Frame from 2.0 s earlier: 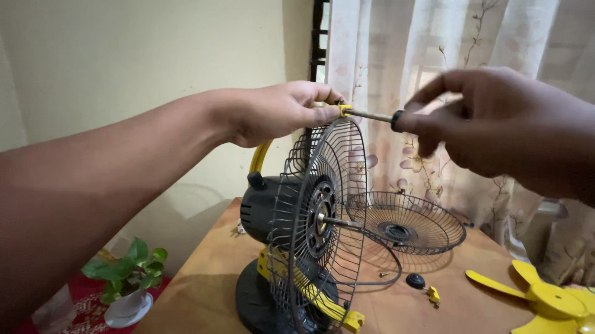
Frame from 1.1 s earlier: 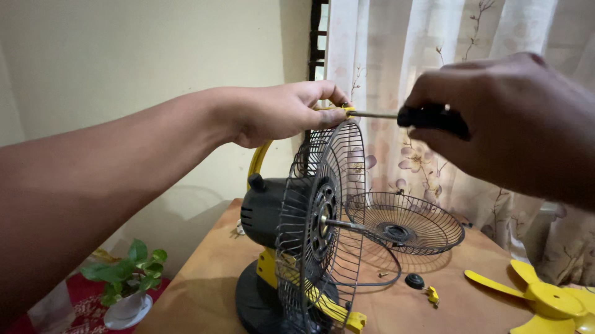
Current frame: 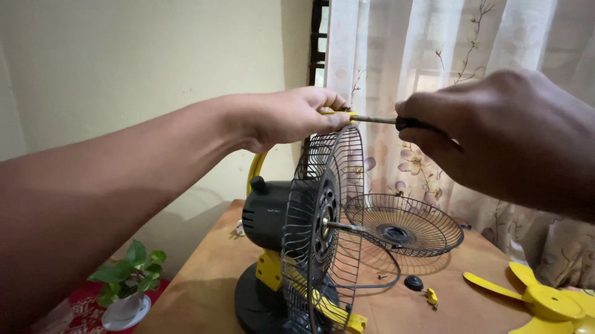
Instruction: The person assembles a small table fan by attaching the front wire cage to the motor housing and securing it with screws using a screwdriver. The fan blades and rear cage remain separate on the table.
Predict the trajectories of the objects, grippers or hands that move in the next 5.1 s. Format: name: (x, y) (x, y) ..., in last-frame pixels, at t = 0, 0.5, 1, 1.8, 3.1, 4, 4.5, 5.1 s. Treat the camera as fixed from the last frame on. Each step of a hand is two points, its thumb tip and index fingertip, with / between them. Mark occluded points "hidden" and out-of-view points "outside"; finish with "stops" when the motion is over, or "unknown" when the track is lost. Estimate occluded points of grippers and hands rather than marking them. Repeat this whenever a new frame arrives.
black and yellow table fan with wire cage: (308, 225) (308, 227) (313, 232) (313, 232) (313, 234) (324, 231) stops
black-handled screwdriver: (409, 123) (419, 129) (500, 300) (440, 308) stops
small metal screw: (382, 276) (382, 276) (382, 276) hidden hidden hidden (367, 114) (365, 120)
right hand: (410, 140)/(410, 130) (436, 144)/(440, 133) (503, 311)/(484, 289) (391, 277)/(390, 277) (381, 127)/(374, 124) (405, 118)/(399, 110) (379, 120)/(372, 110) (379, 121)/(373, 116)

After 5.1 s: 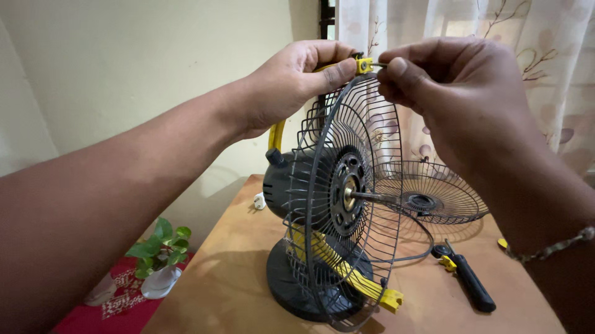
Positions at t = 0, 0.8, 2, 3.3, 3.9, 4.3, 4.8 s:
black-handled screwdriver: (466, 273) (466, 273) (466, 273) (453, 110) (470, 74) stops
left hand: (357, 69)/(372, 75) (365, 77)/(376, 74) (364, 72)/(375, 73) (368, 76)/(379, 75) (370, 80)/(383, 78) (368, 77)/(380, 78) (370, 74)/(378, 77)
right hand: (395, 65)/(388, 61) (391, 73)/(387, 79) (492, 238)/(503, 236) (453, 129)/(437, 94) (459, 94)/(433, 70) (459, 107)/(470, 56) (458, 97)/(474, 53)

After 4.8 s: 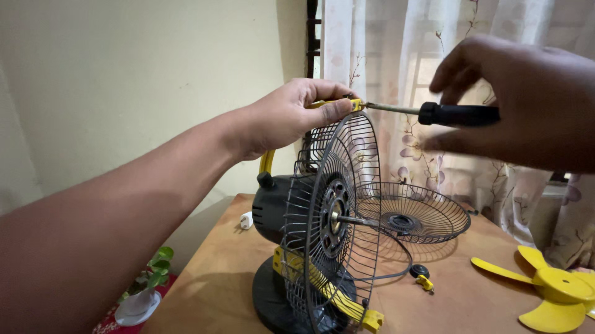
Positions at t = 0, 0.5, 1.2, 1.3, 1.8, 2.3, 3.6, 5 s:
black-handled screwdriver: (437, 114) (439, 104) (445, 103) (438, 106) (433, 101) (433, 108) (442, 116) (436, 108)
left hand: (352, 109)/(360, 110) (355, 111)/(363, 110) (353, 111)/(362, 111) (351, 110)/(360, 111) (348, 109)/(358, 108) (349, 109)/(357, 107) (359, 110)/(366, 109) (366, 108)/(365, 109)
right hand: (430, 131)/(443, 93) (429, 131)/(442, 79) (449, 95)/(456, 93) (432, 117)/(448, 88) (444, 112)/(461, 102) (449, 112)/(470, 132) (441, 97)/(432, 122) (448, 110)/(457, 107)

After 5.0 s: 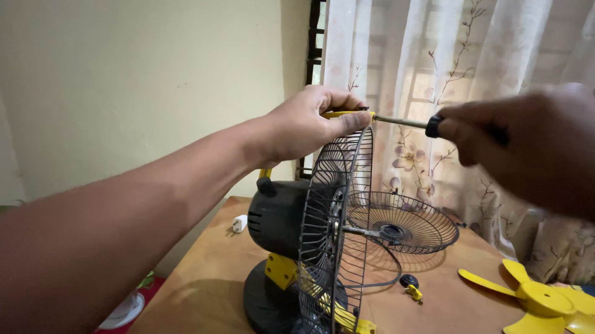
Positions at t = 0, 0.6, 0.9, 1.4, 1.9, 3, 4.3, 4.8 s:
black and yellow table fan with wire cage: (314, 229) (314, 226) (314, 229) (317, 228) (313, 226) (314, 243) (298, 220) (302, 220)
black-handled screwdriver: (438, 127) (441, 124) (450, 136) (430, 134) (437, 154) (448, 326) stops
left hand: (370, 122)/(368, 122) (373, 122)/(369, 124) (375, 127)/(373, 126) (375, 126)/(373, 126) (365, 123)/(364, 121) (250, 200)/(246, 156) (325, 312)/(301, 273) (338, 328)/(316, 289)
right hand: (447, 129)/(456, 126) (442, 144)/(443, 126) (447, 125)/(452, 141) (429, 155)/(414, 135) (442, 137)/(427, 157) (398, 318)/(400, 286) (349, 312)/(347, 290) (351, 311)/(353, 295)

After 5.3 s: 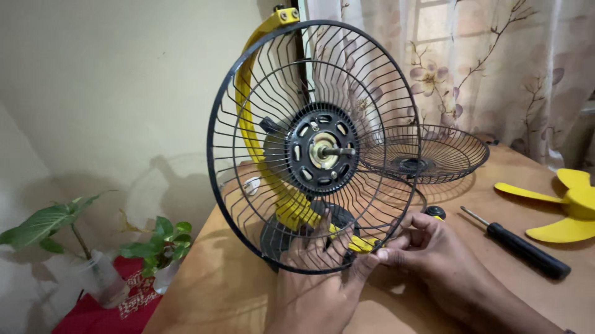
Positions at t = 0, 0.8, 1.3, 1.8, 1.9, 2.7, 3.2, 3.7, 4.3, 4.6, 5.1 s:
black and yellow table fan with wire cage: (313, 161) (294, 146) (292, 144) (293, 147) (296, 147) (304, 158) (282, 161) (296, 155) (303, 150) (305, 151) (307, 145)
left hand: (373, 262)/(346, 230) (349, 228)/(351, 224) (349, 222)/(351, 225) (346, 216)/(352, 223) (345, 221)/(351, 235) (328, 253)/(315, 241) (314, 257)/(277, 231) (323, 242)/(304, 224) (316, 222)/(312, 212) (318, 223)/(313, 214) (323, 217)/(319, 212)
right hand: (383, 253)/(381, 240) (365, 254)/(357, 234) (364, 238)/(354, 223) (379, 216)/(369, 199) (387, 196)/(367, 194) (353, 223)/(358, 207) (336, 227)/(324, 210) (335, 237)/(340, 198) (346, 221)/(348, 194) (342, 237)/(341, 211) (345, 237)/(349, 201)

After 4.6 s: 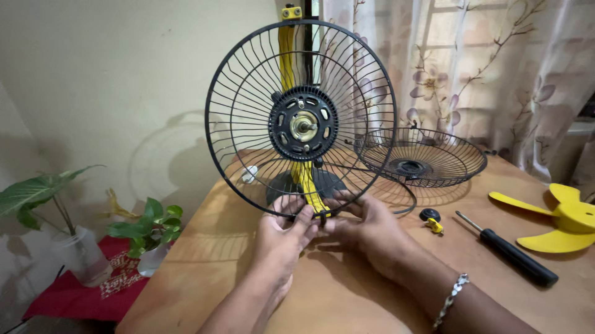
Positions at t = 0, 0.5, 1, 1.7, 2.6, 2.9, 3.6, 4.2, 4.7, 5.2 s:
small yellow plastic clamp: (434, 225) (434, 225) (434, 225) (434, 225) (428, 210) (401, 202) (327, 218) stops
right hand: (331, 224)/(332, 200) (334, 224)/(340, 191) (334, 217)/(340, 184) (353, 230)/(351, 234) (421, 218)/(433, 207) (399, 208)/(401, 192) (341, 223)/(339, 223) (340, 224)/(340, 224) (339, 221)/(340, 221) (334, 217)/(339, 216)

